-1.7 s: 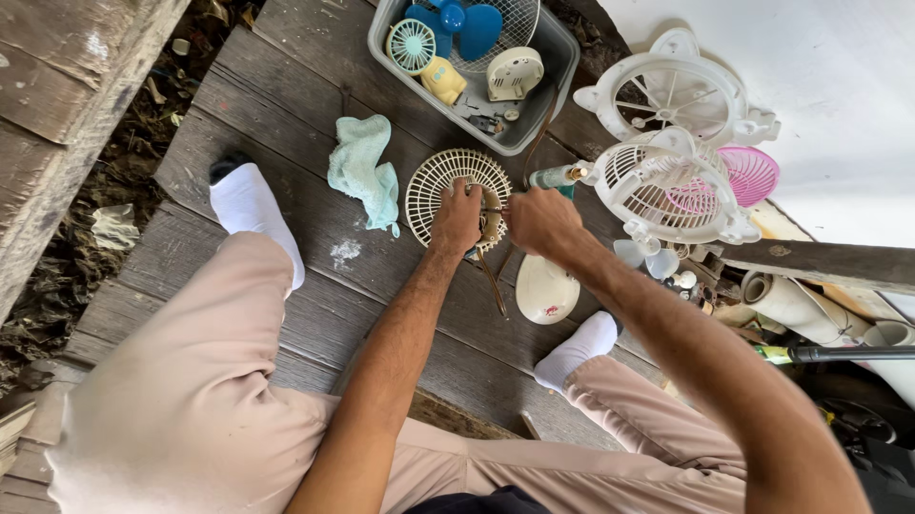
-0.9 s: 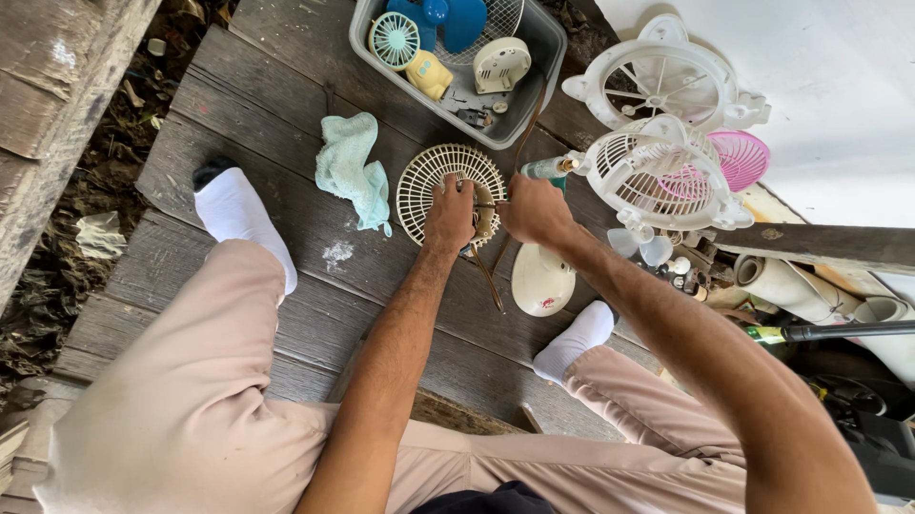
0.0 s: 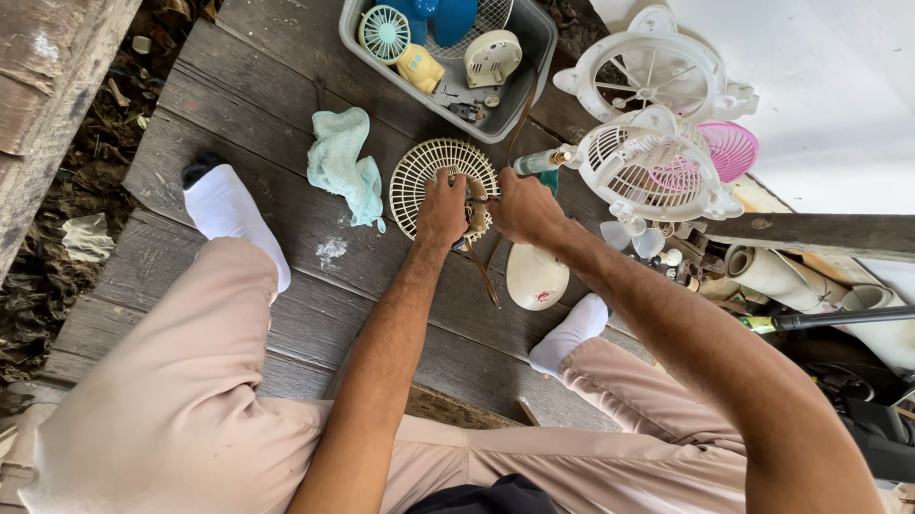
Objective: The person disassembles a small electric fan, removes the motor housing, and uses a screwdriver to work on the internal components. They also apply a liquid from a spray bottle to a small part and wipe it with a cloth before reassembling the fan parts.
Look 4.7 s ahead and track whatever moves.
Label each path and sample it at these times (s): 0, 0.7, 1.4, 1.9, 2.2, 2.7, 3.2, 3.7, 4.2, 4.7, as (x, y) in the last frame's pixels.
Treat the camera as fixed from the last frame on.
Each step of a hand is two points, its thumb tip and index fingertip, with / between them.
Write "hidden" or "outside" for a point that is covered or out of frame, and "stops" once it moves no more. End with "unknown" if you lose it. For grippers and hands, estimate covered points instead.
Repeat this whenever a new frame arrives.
right hand: (491, 202)/(506, 188) (488, 202)/(508, 190) (493, 201)/(512, 197) (493, 206)/(510, 205) (509, 211)/(485, 175) (487, 199)/(509, 198) (499, 210)/(505, 203) (498, 212)/(479, 191) (495, 207)/(509, 206) (506, 213)/(489, 193)

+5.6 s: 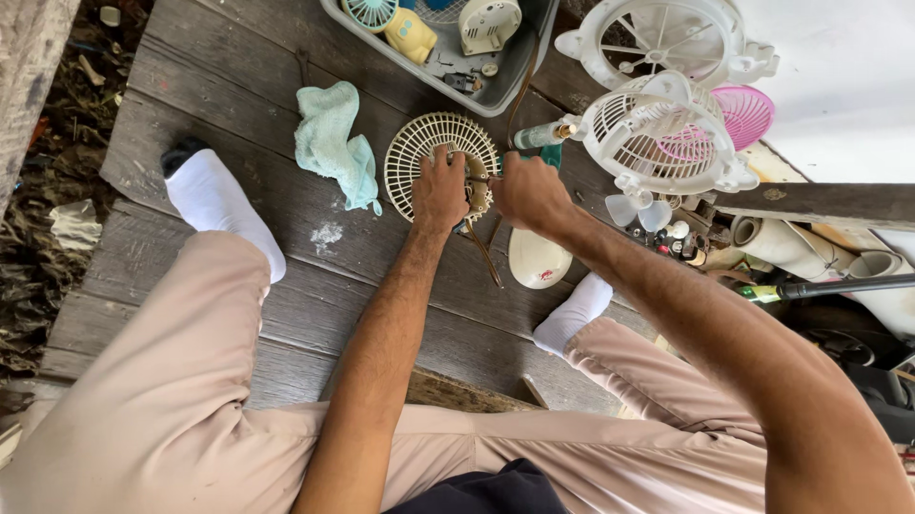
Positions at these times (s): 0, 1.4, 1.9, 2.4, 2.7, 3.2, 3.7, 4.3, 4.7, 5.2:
red and black screwdriver: (495, 180) (500, 178) (484, 179) hidden hidden hidden (513, 184) (521, 187) (504, 183) (503, 167)
left hand: (462, 202)/(457, 157) (462, 201)/(455, 153) (459, 198)/(455, 156) (461, 199)/(456, 156) (454, 196)/(454, 155) (456, 192)/(454, 156) (463, 199)/(457, 158) (465, 176)/(457, 154) (455, 133)/(449, 115) (434, 84)/(430, 65)
right hand: (490, 179)/(512, 175) (499, 180)/(516, 184) (510, 184)/(507, 178) (472, 168)/(498, 179) (494, 184)/(484, 168) (490, 189)/(499, 180) (518, 181)/(535, 186) (512, 198)/(512, 183) (498, 191)/(502, 178) (502, 187)/(509, 163)

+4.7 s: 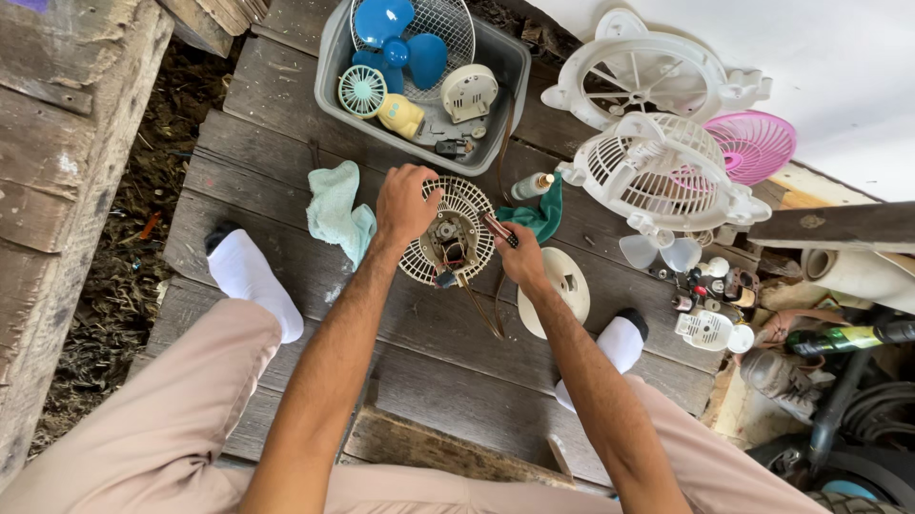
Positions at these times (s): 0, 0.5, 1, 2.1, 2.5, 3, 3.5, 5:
red and black screwdriver: (502, 231) (499, 216) hidden (508, 206) stops
yellow and mint handheld fan: (382, 103) (382, 103) (382, 106) (383, 58) (378, 36) (383, 61) (386, 69) (375, 70)
cream slotted motor cover: (469, 91) (469, 91) (469, 91) (455, 86) (474, 71) (465, 86) stops
left hand: (440, 192)/(432, 177) (420, 150)/(414, 134) (390, 131)/(409, 103) (397, 84)/(390, 43) (395, 61)/(382, 19) (405, 81)/(383, 42) (408, 84)/(393, 49) (451, 123)/(450, 118)
right hand: (498, 239)/(503, 226) (503, 234)/(508, 211) (504, 234)/(509, 200) (476, 95)/(463, 66) (458, 100)/(449, 89) (431, 125)/(433, 126) (410, 115)/(402, 108) (496, 82)/(497, 72)

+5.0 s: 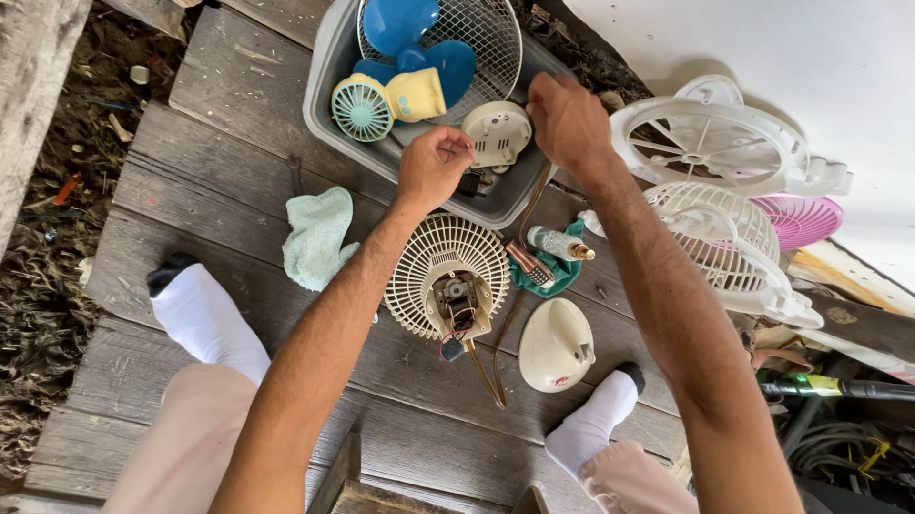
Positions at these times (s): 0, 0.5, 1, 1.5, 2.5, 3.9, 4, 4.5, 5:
cream slotted motor cover: (496, 134) (519, 100) (533, 102) (522, 115) stops
small metal screw: (472, 147) (456, 132) (459, 135) (459, 139) (548, 184) outside outside outside outside
clear spray bottle with gold nozzle: (559, 244) (559, 244) (559, 244) (559, 244) (564, 247) outside outside outside outside
left hand: (470, 155)/(469, 148) (459, 140)/(455, 129) (464, 144)/(454, 131) (463, 145)/(454, 134) (547, 193)/(548, 179) outside outside outside outside
right hand: (532, 112)/(534, 99) (554, 82)/(550, 67) (564, 97)/(553, 74) (574, 156)/(555, 137) (579, 258)/(599, 227) outside outside unknown

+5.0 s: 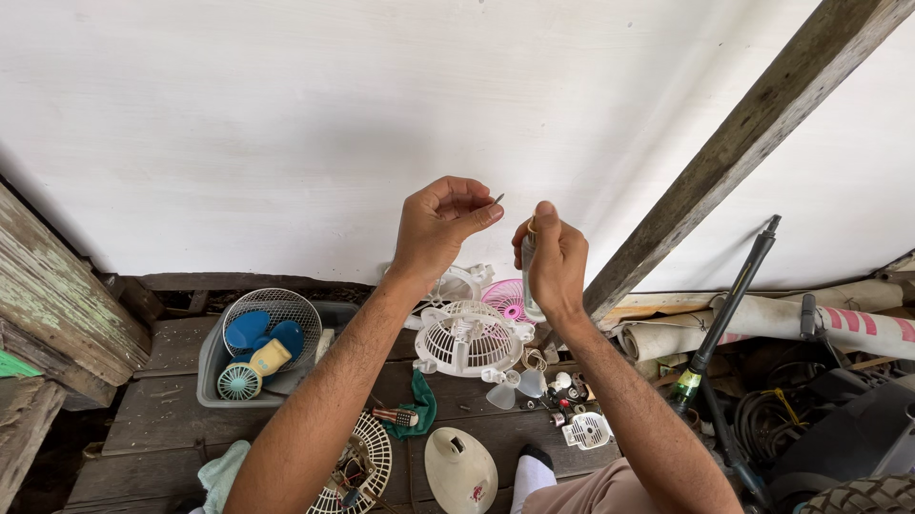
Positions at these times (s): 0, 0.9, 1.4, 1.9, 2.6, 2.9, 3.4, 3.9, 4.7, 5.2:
small metal screw: (497, 200) (501, 211) (491, 207) (461, 258) (420, 332) (407, 340) (392, 340) (373, 348) (383, 340) hidden
clear spray bottle with gold nozzle: (532, 268) (544, 272) (532, 268) (485, 327) (469, 361) (467, 363) (467, 368) stops
dark green cloth: (416, 411) (416, 411) (416, 411) (416, 411) (416, 411) (416, 411) (416, 411) (420, 388) (407, 383) (418, 301)
left hand: (495, 211)/(487, 197) (496, 217)/(505, 205) (491, 219)/(491, 211) (462, 264)/(457, 263) (419, 334)/(414, 331) (405, 344)/(402, 341) (391, 345)/(387, 344) (371, 353)/(372, 348) (381, 346)/(380, 340) (426, 287)/(415, 258)
right hand: (549, 207)/(519, 251) (568, 203)/(533, 245) (563, 206)/(523, 244) (475, 329)/(479, 309) (466, 367)/(468, 348) (466, 368)/(468, 348) (451, 364)/(450, 338) (435, 388)/(427, 379) (419, 361)/(422, 367) (446, 280)/(434, 268)

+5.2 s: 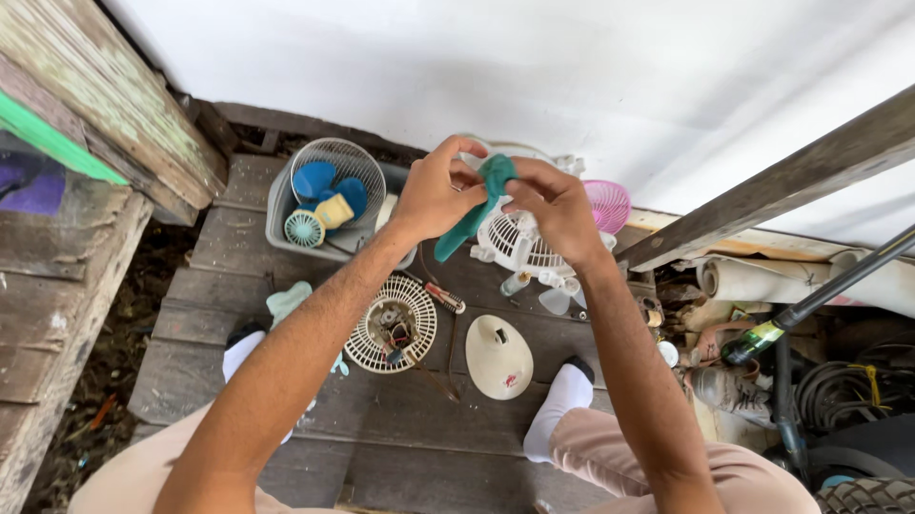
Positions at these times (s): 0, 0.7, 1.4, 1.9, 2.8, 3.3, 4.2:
dark green cloth: (478, 204) (559, 191) (551, 148) (572, 124) (551, 105) (547, 113) (546, 88)
left hand: (488, 190)/(483, 155) (573, 143)/(564, 122) (525, 135)/(536, 160) (597, 128)/(578, 106) (577, 106)/(574, 87) (550, 111)/(559, 97) (572, 86)/(546, 64)
right hand: (512, 186)/(502, 170) (582, 125)/(568, 132) (559, 139)/(554, 136) (618, 84)/(580, 117) (598, 93)/(596, 88) (573, 108)/(576, 87) (593, 79)/(603, 76)

